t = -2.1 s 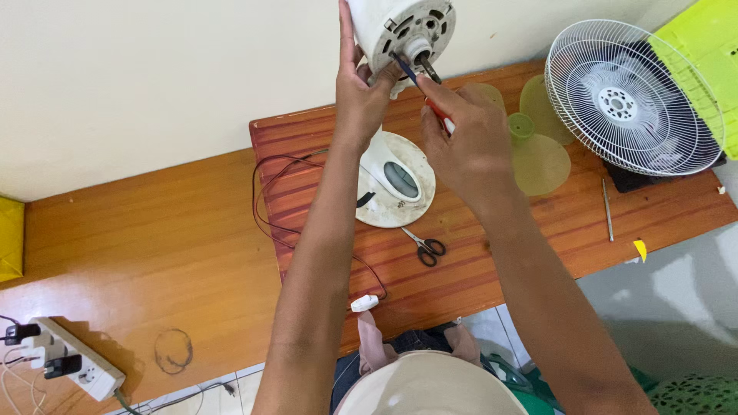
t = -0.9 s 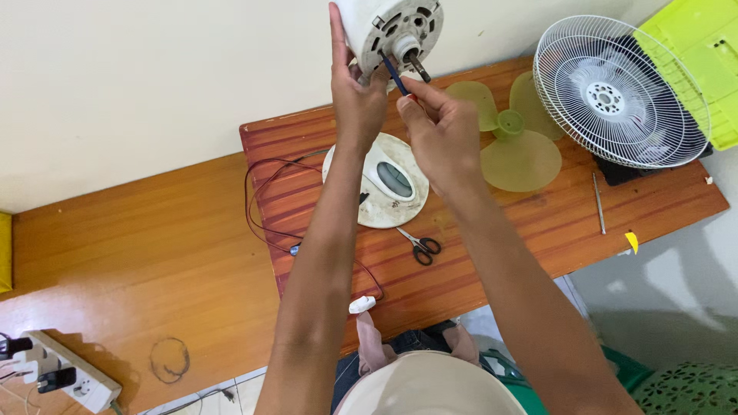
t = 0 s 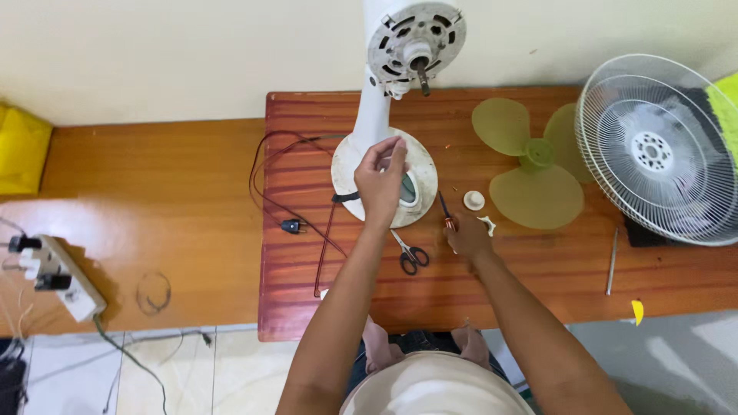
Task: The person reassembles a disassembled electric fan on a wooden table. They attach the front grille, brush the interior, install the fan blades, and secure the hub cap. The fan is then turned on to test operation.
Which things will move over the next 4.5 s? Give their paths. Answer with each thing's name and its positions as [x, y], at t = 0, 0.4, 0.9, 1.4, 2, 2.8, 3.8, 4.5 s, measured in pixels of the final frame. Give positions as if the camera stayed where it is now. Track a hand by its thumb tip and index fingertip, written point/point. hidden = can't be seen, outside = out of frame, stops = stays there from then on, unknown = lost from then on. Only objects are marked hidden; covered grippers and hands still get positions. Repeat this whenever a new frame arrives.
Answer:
white wire fan grille: [652, 151] [652, 151] [652, 151] [652, 151] [652, 151] [654, 24] [397, 94] [369, 100]
left hand: [402, 145]/[400, 140] [446, 163]/[442, 158] [471, 187]/[461, 178] [457, 211]/[451, 206] [483, 200]/[478, 195] [459, 63]/[425, 15] [184, 105]/[193, 89] [177, 141]/[185, 129]
right hand: [446, 228]/[452, 225] [456, 220]/[460, 226] [568, 205]/[575, 205] [567, 208]/[564, 206] [661, 217]/[639, 218] [658, 189]/[672, 154] [540, 146]/[531, 128] [546, 130]/[542, 108]

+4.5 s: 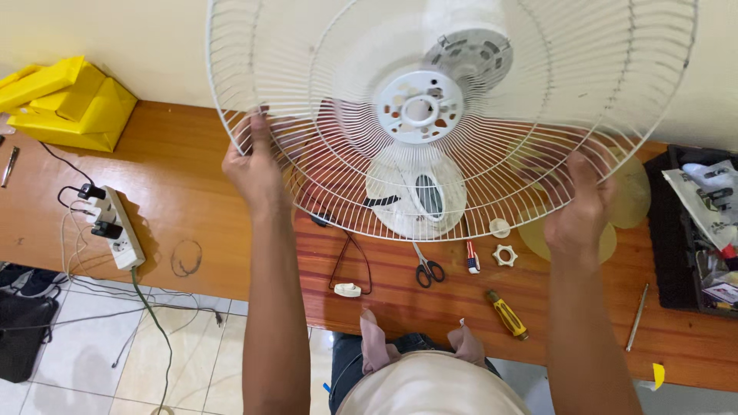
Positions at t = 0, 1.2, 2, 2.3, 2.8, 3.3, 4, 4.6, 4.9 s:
white wire fan grille: [419, 108] [297, 170] [449, 54] outside [477, 32] [487, 59] [492, 82] [479, 85] [480, 76]
left hand: [256, 115]/[263, 109] [211, 228]/[220, 220] [248, 62]/[259, 52] outside [276, 85]/[286, 73] [312, 74]/[317, 64] [318, 84]/[321, 75] [323, 85]/[327, 75] [326, 73]/[329, 62]
right hand: [577, 153]/[577, 134] [438, 183]/[435, 148] [662, 125]/[608, 103] [696, 136]/[650, 109] [600, 130]/[625, 113] [574, 151]/[602, 142] [565, 165]/[590, 159] [547, 163]/[571, 154] [549, 151]/[568, 146]

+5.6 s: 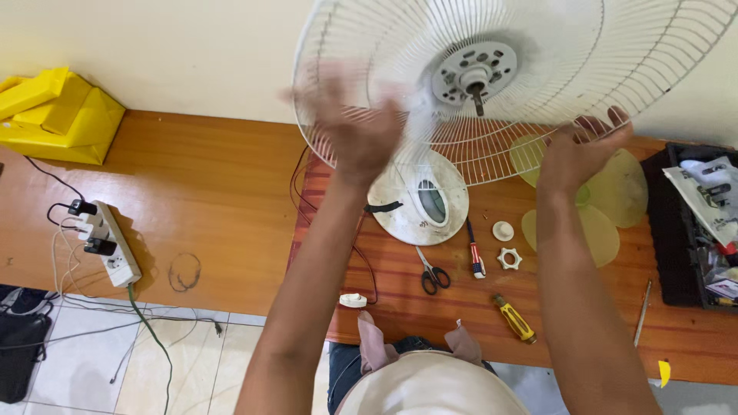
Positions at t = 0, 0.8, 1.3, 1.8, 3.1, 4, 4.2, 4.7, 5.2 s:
white wire fan grille: [474, 76] [480, 75] [482, 78] [503, 69] [504, 61] [510, 64] [511, 64] [505, 71] [502, 70]
white star-shaped lock nut: [510, 258] [510, 258] [510, 258] [510, 258] [508, 248] [528, 67] [527, 67] [527, 82] [522, 86]
left hand: [396, 89]/[372, 78] [465, 100]/[497, 39] [478, 96]/[445, 54] [509, 85]/[476, 49] [502, 77]/[517, 53] [489, 74]/[498, 51] [497, 75]/[503, 56] [479, 81]/[489, 59] [481, 90]/[483, 62]
right hand: [569, 121]/[615, 107] [505, 108]/[491, 106] [484, 86]/[482, 91] [510, 80]/[505, 84] [502, 255]/[503, 236] [493, 83]/[527, 51] [493, 75]/[525, 58] [488, 93]/[523, 58] [509, 111]/[540, 54]

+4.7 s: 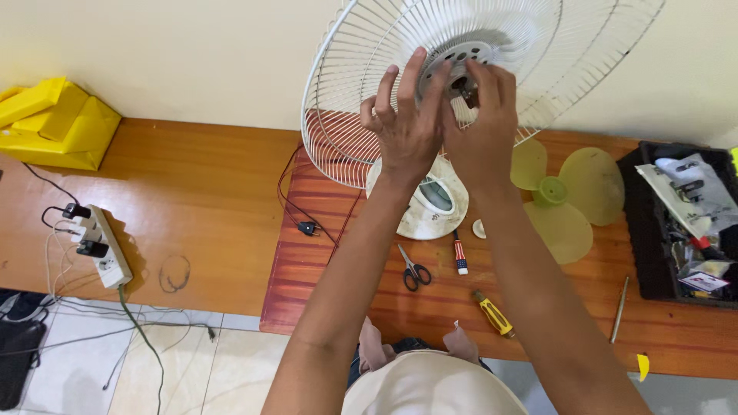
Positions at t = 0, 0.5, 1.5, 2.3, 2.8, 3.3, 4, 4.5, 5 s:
white fan body with motor and base: [415, 133] [415, 133] [415, 133] [415, 133] [394, 138] [366, 140] [348, 174] [352, 180] [346, 175]
white wire fan grille: [458, 75] [454, 74] [452, 76] [448, 76] [442, 78] [431, 72] [445, 155] [445, 173] [441, 175]
white star-shaped lock nut: [464, 82] [449, 92] [446, 83] [446, 78] [424, 73] [399, 63] [448, 145] [449, 165] [447, 166]
left hand: [436, 85]/[441, 64] [439, 93]/[436, 67] [432, 98]/[437, 69] [418, 203]/[418, 207] [399, 174]/[396, 154] [403, 148]/[396, 125] [368, 188]/[367, 171] [372, 185]/[370, 171] [415, 172]/[416, 148]
right hand: [441, 95]/[468, 62] [461, 112]/[480, 58] [452, 114]/[468, 69] [449, 60]/[475, 63] [445, 78]/[468, 69] [421, 85]/[442, 63] [437, 165]/[456, 159] [435, 183]/[458, 174] [436, 188]/[444, 167]

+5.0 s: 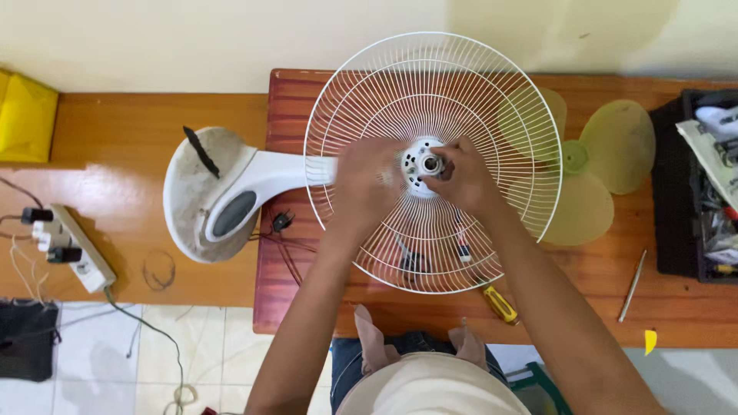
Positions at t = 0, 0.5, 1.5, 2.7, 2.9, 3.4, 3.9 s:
left hand: [392, 175]/[390, 150] [420, 178]/[411, 145] [413, 172]/[410, 157] [417, 175]/[413, 160] stops
right hand: [422, 183]/[432, 154] [442, 180]/[443, 151] [430, 184]/[441, 163] [419, 182]/[441, 167] [424, 184]/[441, 170] [428, 181]/[441, 168] [426, 190]/[429, 155]

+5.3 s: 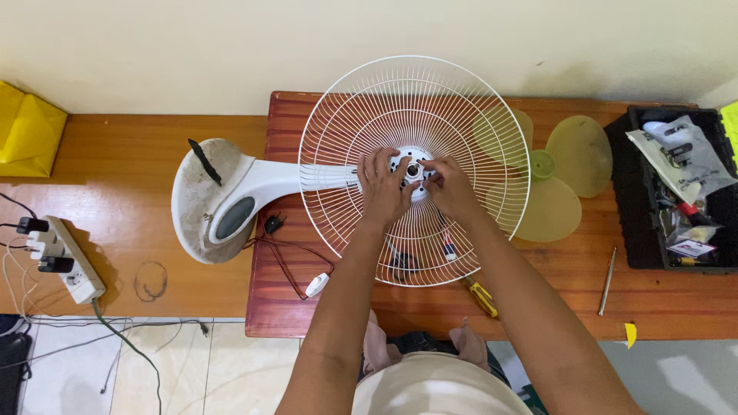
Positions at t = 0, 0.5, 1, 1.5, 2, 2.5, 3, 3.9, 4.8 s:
white fan body with motor and base: [309, 178] [309, 178] [309, 178] [309, 178] [309, 178] [306, 177] [313, 192] [307, 177] [297, 176]
white wire fan grille: [411, 173] [411, 173] [410, 172] [402, 168] [407, 168] [401, 172] [399, 203] [398, 184] [398, 184]
white star-shaped lock nut: [413, 171] [414, 170] [413, 170] [404, 162] [410, 165] [404, 174] [402, 206] [399, 184] [399, 184]
brush with black and red handle: [688, 209] [688, 209] [688, 209] [688, 209] [688, 209] [688, 209] [688, 209] [679, 180] [388, 128]
left hand: [417, 185]/[408, 160] [413, 187]/[411, 161] [411, 189]/[415, 162] [401, 181]/[405, 155] [403, 181]/[407, 154] [409, 199]/[391, 173] [410, 206]/[399, 193] [298, 202]/[272, 173] [307, 173]/[291, 126]
right hand: [425, 185]/[420, 165] [425, 182]/[421, 168] [425, 179]/[422, 168] [549, 189]/[547, 184] [535, 243]/[533, 237] [526, 210]/[522, 201] [530, 197]/[524, 186] [666, 183]/[676, 179] [385, 149]/[388, 136]

